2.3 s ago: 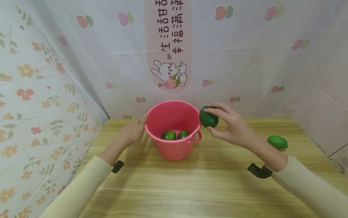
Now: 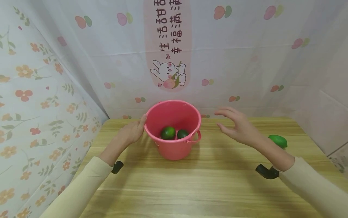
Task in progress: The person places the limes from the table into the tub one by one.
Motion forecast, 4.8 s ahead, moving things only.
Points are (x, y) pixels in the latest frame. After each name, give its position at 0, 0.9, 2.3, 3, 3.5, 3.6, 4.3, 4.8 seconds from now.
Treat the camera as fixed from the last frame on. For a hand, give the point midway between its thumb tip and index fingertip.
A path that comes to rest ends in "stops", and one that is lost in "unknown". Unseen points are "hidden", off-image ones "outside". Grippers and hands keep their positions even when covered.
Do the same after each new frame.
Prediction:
right hand: (218, 121) (247, 128) (261, 135) (269, 139) (272, 141) stops

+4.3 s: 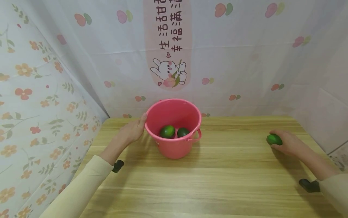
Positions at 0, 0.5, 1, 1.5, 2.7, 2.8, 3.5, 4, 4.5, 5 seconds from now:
bright green lime: (275, 140) (275, 139) (273, 138) (269, 137) (254, 139) (252, 139) (246, 138) (242, 134) (239, 131) (233, 127)
right hand: (274, 141) (274, 140) (272, 138) (267, 138) (252, 140) (250, 140) (244, 139) (239, 136) (236, 133) (231, 129)

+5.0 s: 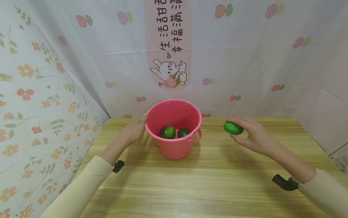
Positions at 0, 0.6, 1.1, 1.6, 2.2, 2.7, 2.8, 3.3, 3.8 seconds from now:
bright green lime: (233, 128) (224, 124) (217, 121) (212, 118) (203, 115) (196, 114) (195, 114) (187, 113) (171, 130)
right hand: (232, 130) (222, 126) (215, 123) (209, 121) (200, 118) (193, 117) (192, 116) (183, 115) (183, 114)

